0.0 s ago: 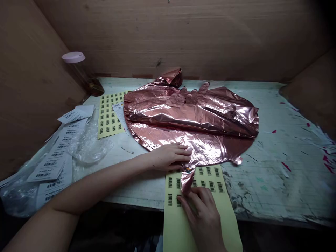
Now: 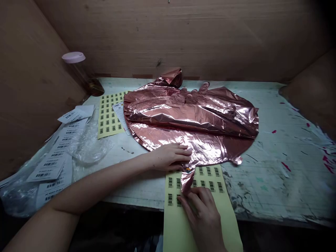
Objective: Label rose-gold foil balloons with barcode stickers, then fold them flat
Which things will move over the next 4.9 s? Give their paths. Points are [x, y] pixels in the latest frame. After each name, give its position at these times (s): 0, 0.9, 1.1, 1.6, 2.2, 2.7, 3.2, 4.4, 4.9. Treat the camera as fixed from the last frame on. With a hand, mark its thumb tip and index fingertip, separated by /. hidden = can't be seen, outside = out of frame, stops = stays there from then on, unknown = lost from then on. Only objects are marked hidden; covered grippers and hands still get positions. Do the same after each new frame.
rose-gold foil balloon: [190, 143] [190, 146] [191, 142] [190, 113] [190, 109] [190, 109] [190, 109] hidden hidden
rose-gold foil balloon: hidden hidden hidden [190, 141] [190, 141] [190, 141] [190, 142] [193, 117] [190, 113]
small barcode sticker: [179, 200] [179, 200] [179, 200] [179, 200] [203, 171] [188, 156] hidden hidden hidden
left hand: [184, 167]/[193, 162] [184, 168]/[193, 161] [182, 166]/[190, 160] [182, 114]/[183, 101] [185, 181]/[190, 169] [185, 182]/[192, 180] [197, 176]/[196, 172] [193, 135]/[202, 125] [184, 155]/[187, 146]
right hand: [186, 195]/[182, 198] [186, 192]/[183, 195] [185, 192]/[182, 193] [185, 192]/[183, 195] [203, 175]/[207, 171] [188, 155]/[191, 150] [202, 172]/[202, 168] [179, 195]/[174, 194] [176, 191]/[174, 196]

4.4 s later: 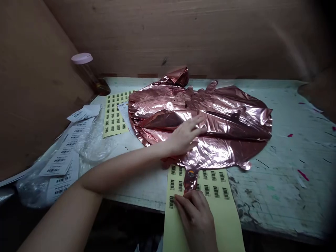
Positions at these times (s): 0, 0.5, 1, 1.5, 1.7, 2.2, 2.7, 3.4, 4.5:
rose-gold foil balloon: [200, 151] [200, 151] [200, 151] [200, 151] [200, 151] [200, 151] [197, 146] [201, 139] [197, 117]
small barcode sticker: [172, 202] [172, 202] [198, 174] [192, 157] [192, 158] hidden hidden hidden hidden
left hand: [198, 136]/[207, 127] [187, 157]/[191, 148] [188, 171]/[191, 153] [189, 178]/[190, 169] [187, 178]/[193, 168] [188, 167]/[198, 169] [188, 178]/[198, 179] [195, 135]/[194, 137] [186, 139]/[193, 127]
right hand: [180, 198]/[175, 198] [178, 194]/[176, 199] [202, 175]/[204, 174] [192, 155]/[195, 152] [194, 154]/[195, 148] [213, 204]/[203, 196] [209, 169]/[200, 167] [204, 168]/[201, 174] [186, 182]/[183, 182]

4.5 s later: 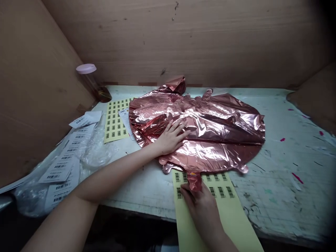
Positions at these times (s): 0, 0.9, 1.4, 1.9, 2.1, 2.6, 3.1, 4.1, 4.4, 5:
rose-gold foil balloon: [196, 155] [196, 155] [196, 155] [196, 155] [196, 155] [196, 155] [191, 150] [193, 114] stops
small barcode sticker: [179, 193] [179, 193] [179, 193] [195, 167] [192, 162] [189, 162] hidden hidden hidden hidden
left hand: [185, 144]/[191, 132] [184, 157]/[187, 146] [183, 157]/[186, 145] [186, 176]/[193, 155] [185, 175]/[193, 156] [186, 176]/[190, 162] [182, 177]/[198, 169] [192, 183]/[198, 185] [188, 178]/[195, 181] [188, 174]/[198, 177]
right hand: [186, 187]/[184, 187] [185, 187]/[182, 185] [183, 186]/[182, 190] [198, 167]/[202, 164] [192, 160]/[196, 157] [192, 161]/[194, 157] [200, 177]/[192, 176] [204, 83]/[198, 87] [229, 157]/[229, 161] [234, 184]/[233, 187]

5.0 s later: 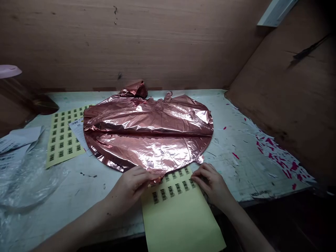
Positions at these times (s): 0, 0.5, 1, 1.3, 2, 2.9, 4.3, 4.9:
rose-gold foil balloon: [152, 150] [152, 151] [147, 151] [143, 153] [142, 154] [153, 125] [149, 129] [149, 129]
small barcode sticker: [193, 183] [192, 183] [200, 207] [158, 165] [155, 166] hidden hidden hidden
left hand: [150, 181]/[160, 180] [152, 178]/[163, 177] [159, 191]/[159, 191] [157, 189]/[156, 193] [156, 189]/[157, 190] [154, 109]/[156, 105] [154, 170]/[159, 153] [159, 188]/[160, 154]
right hand: [193, 175]/[193, 179] [195, 176]/[193, 179] [206, 198]/[208, 207] [155, 162]/[161, 158] [161, 191]/[159, 188] [187, 186]/[183, 185] [185, 179]/[186, 182] [180, 181]/[182, 182]

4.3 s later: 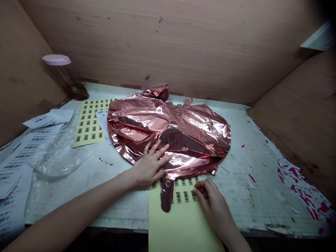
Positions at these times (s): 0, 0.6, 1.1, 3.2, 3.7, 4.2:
yellow barcode sticker sheet: [180, 216] [180, 216] [180, 216] hidden outside [34, 147]
small barcode sticker: [194, 195] [194, 196] [170, 170] [169, 164] hidden hidden
left hand: [166, 171]/[173, 156] [169, 190]/[175, 158] [169, 193]/[171, 155] unknown
right hand: [196, 188]/[196, 191] [197, 189]/[199, 190] [168, 166]/[174, 163] unknown

